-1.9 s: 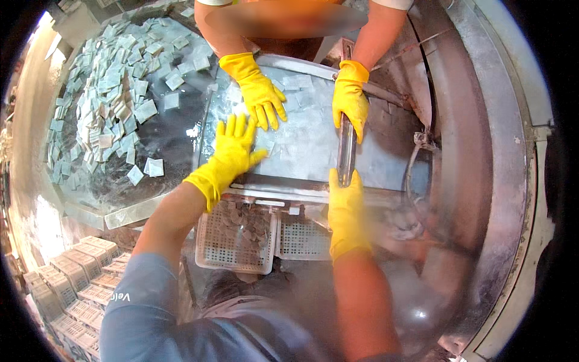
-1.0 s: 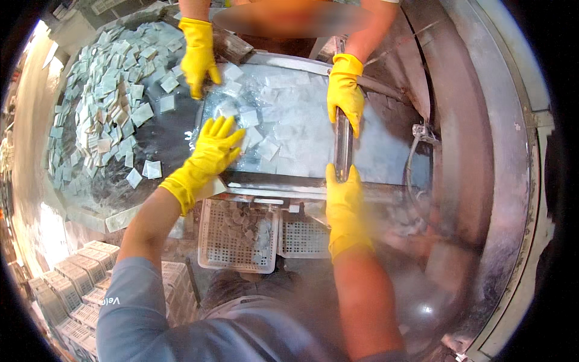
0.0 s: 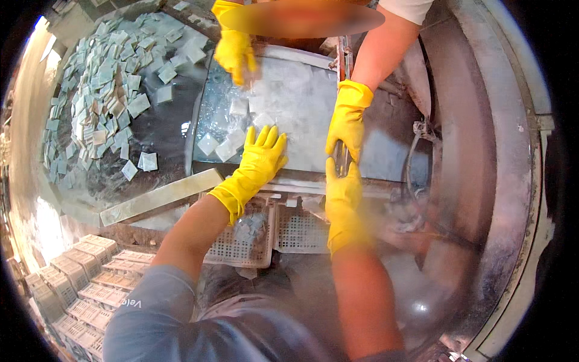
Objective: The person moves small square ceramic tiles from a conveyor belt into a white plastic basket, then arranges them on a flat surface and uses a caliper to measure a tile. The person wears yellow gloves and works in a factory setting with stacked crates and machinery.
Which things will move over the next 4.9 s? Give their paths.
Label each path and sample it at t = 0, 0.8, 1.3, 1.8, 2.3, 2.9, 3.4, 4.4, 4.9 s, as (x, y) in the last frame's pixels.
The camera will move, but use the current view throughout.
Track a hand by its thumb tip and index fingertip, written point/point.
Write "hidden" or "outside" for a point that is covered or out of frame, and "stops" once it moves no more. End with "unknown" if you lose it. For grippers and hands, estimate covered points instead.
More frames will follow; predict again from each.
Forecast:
small square grey-blue tile: (165, 94) (165, 94) (190, 102) (219, 102) (219, 102) hidden hidden hidden hidden
square pale green tile: (138, 105) (138, 105) (138, 105) (203, 101) (218, 103) hidden hidden hidden hidden
small square pale blue tile: (147, 161) (147, 161) (147, 161) (147, 161) (147, 161) (147, 161) (147, 161) (165, 135) (165, 134)
left hand: (283, 158)/(284, 135) (268, 131)/(239, 107) (180, 126)/(165, 103) (210, 117)/(193, 96) (214, 144)/(213, 120) (252, 121)/(240, 91) (148, 153)/(130, 135) (167, 138)/(150, 119) (212, 120)/(211, 114)

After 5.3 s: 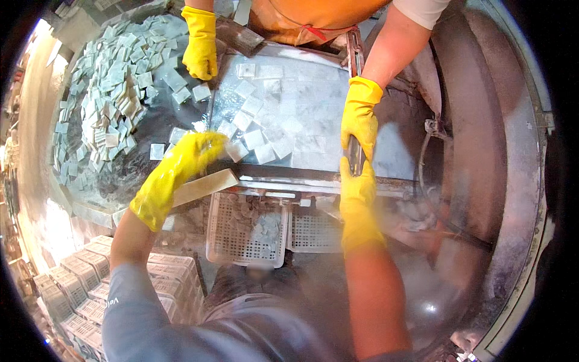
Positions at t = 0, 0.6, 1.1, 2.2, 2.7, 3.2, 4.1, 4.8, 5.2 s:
left hand: (219, 153)/(222, 142) (216, 117)/(200, 98) (227, 134)/(227, 119) (236, 124)/(227, 105) (256, 136)/(232, 109) (272, 141)/(259, 112) (259, 249)/(251, 228) (243, 283)/(236, 267) (355, 290)/(362, 274)
right hand: (342, 159)/(359, 159) (345, 159)/(360, 157) (341, 158)/(356, 156) (342, 159)/(358, 159) (339, 158)/(358, 157) (337, 157)/(356, 155) (329, 157)/(346, 146) (343, 340)/(342, 339) (343, 342)/(339, 340)

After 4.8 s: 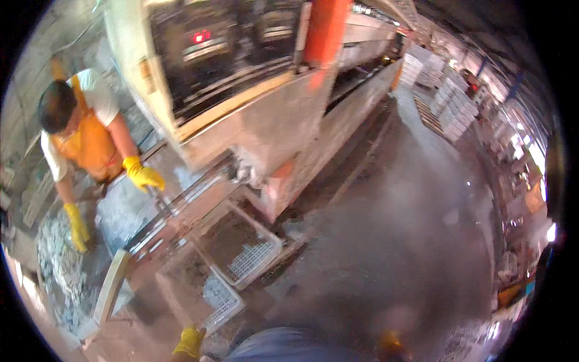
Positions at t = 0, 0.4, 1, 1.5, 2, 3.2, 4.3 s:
left hand: (206, 329)/(197, 323) (257, 256)/(249, 242) (321, 128)/(314, 113) (333, 123)/(320, 127) (325, 133)/(311, 131) (326, 134)/(309, 131) (324, 133)/(305, 128)
right hand: (353, 298)/(358, 298) (372, 297)/(372, 300) (418, 222)/(418, 226) (404, 180)/(404, 184) (373, 98)/(370, 95) (347, 96)/(351, 97) (344, 93)/(348, 95)

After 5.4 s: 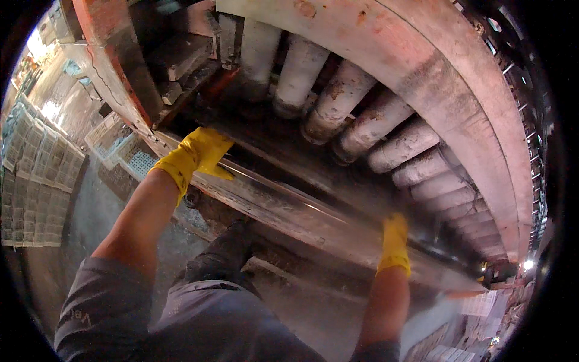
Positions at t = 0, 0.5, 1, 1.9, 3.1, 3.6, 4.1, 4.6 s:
left hand: (229, 176)/(233, 138) (228, 181)/(234, 142) (227, 186)/(233, 148) (225, 190)/(230, 152) (224, 192)/(228, 155) (225, 191)/(228, 153) (226, 189)/(230, 151) (226, 185)/(231, 146)
right hand: (386, 214)/(392, 216) (385, 219)/(389, 223) (382, 225)/(384, 230) (378, 232)/(382, 237) (373, 236)/(376, 240) (381, 232)/(400, 227) (387, 229)/(406, 226) (388, 223)/(407, 219)

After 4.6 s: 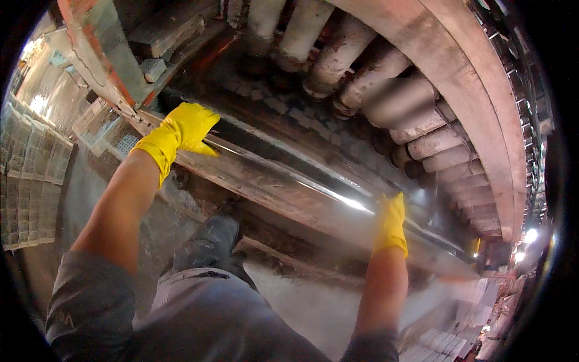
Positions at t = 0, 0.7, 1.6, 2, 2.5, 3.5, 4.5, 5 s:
left hand: (212, 154)/(216, 115) (218, 141)/(222, 106) (219, 145)/(223, 107) (211, 150)/(214, 114) (202, 156)/(208, 119) (197, 160)/(193, 129) (240, 197)/(256, 175) (238, 177)/(247, 154)
right hand: (382, 192)/(402, 188) (386, 177)/(404, 177) (382, 182)/(394, 182) (375, 189)/(388, 187) (369, 197)/(382, 198) (270, 319)/(286, 325) (226, 333)/(237, 344) (205, 345)/(206, 352)

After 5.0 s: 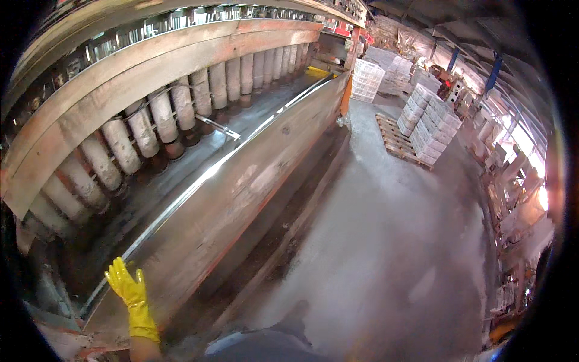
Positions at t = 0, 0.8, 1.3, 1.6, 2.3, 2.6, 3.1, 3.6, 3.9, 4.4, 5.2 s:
left hand: (137, 273)/(117, 258) (209, 183)/(193, 163) (297, 144)/(291, 134) (333, 174)/(324, 172) (334, 153)/(326, 157) (350, 123)/(344, 123) (362, 107)/(356, 107) (350, 96)/(344, 96) (338, 71)/(332, 70) (310, 71)/(304, 71) (313, 72)/(308, 72)
right hand: (351, 343)/(364, 342) (394, 231)/(405, 228) (376, 219)/(382, 218) (380, 216)/(383, 218) (401, 169)/(400, 173) (397, 158)/(397, 161) (404, 137)/(403, 139) (392, 122)/(392, 123) (383, 111)/(383, 113) (338, 75)/(336, 75) (316, 58)/(314, 60)

